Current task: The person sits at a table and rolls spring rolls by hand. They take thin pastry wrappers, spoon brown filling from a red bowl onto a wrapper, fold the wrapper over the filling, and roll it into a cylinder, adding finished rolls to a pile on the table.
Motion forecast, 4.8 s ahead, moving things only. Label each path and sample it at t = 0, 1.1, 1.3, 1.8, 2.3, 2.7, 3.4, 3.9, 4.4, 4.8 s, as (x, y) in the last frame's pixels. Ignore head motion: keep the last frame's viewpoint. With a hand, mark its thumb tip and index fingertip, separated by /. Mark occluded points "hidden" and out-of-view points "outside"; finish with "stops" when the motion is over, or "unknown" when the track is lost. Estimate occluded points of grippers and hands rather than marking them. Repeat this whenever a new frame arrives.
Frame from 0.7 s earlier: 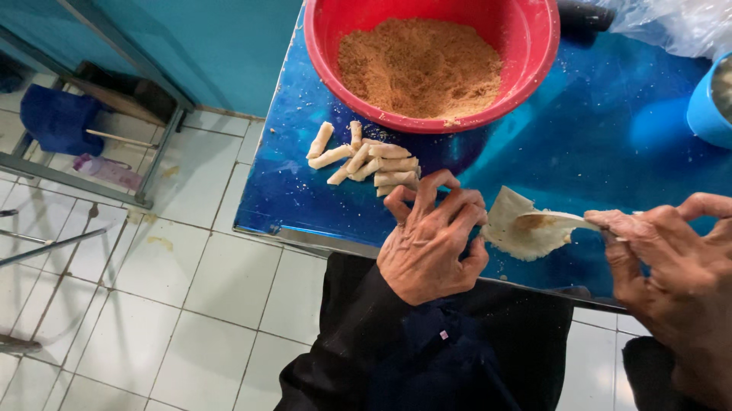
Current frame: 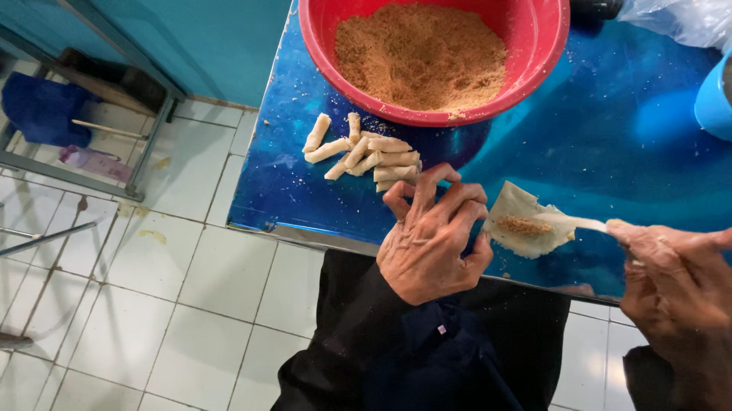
small plastic spoon: (578, 223) (456, 78) stops
pastry wrapper with filling: (523, 224) (524, 219) (524, 221) (520, 222) (518, 220) (517, 214) (514, 207) (515, 203) (514, 201) (511, 196)
left hand: (482, 241)/(477, 220) (487, 238)/(487, 223) (488, 233)/(490, 225) (499, 235)/(503, 223) (492, 242)/(502, 235) (503, 234)/(502, 227) (496, 216)/(503, 201) (497, 226)/(508, 214) (502, 216)/(500, 210) (501, 214)/(510, 196)
right hand: (638, 246)/(620, 228) (562, 232)/(581, 228) (558, 223)/(576, 224) (536, 245)/(539, 226) (538, 251)/(535, 226) (528, 258)/(526, 231) (530, 226)/(527, 206) (528, 236)/(528, 211) (528, 222)/(533, 208) (528, 214)/(533, 204)

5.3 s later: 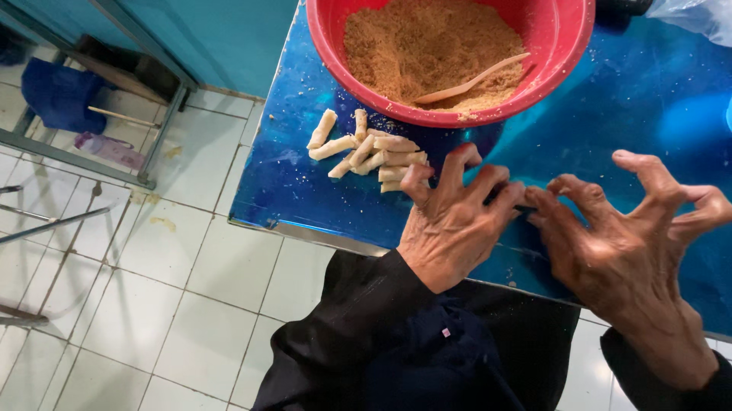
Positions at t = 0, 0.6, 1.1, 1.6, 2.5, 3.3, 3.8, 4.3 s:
pastry wrapper with filling: (525, 199) (527, 162) (478, 143) hidden hidden hidden hidden hidden
bunch of finished spring rolls: (371, 151) (371, 151) (371, 151) (359, 145) (363, 153) (385, 145) (431, 124) (408, 339)
left hand: (500, 210)/(514, 189) (479, 186)/(479, 156) (358, 140)/(309, 82) (372, 170)/(334, 74) (320, 155)/(288, 78) (367, 253)/(350, 233) (398, 257)/(387, 240) (381, 201)/(372, 201)
right hand: (541, 217)/(546, 198) (533, 182)/(540, 148) (483, 154)/(490, 144) (372, 199)/(355, 134) (363, 183)/(346, 133) (368, 153)/(377, 120) (433, 103)/(423, 102) (426, 309)/(396, 319)

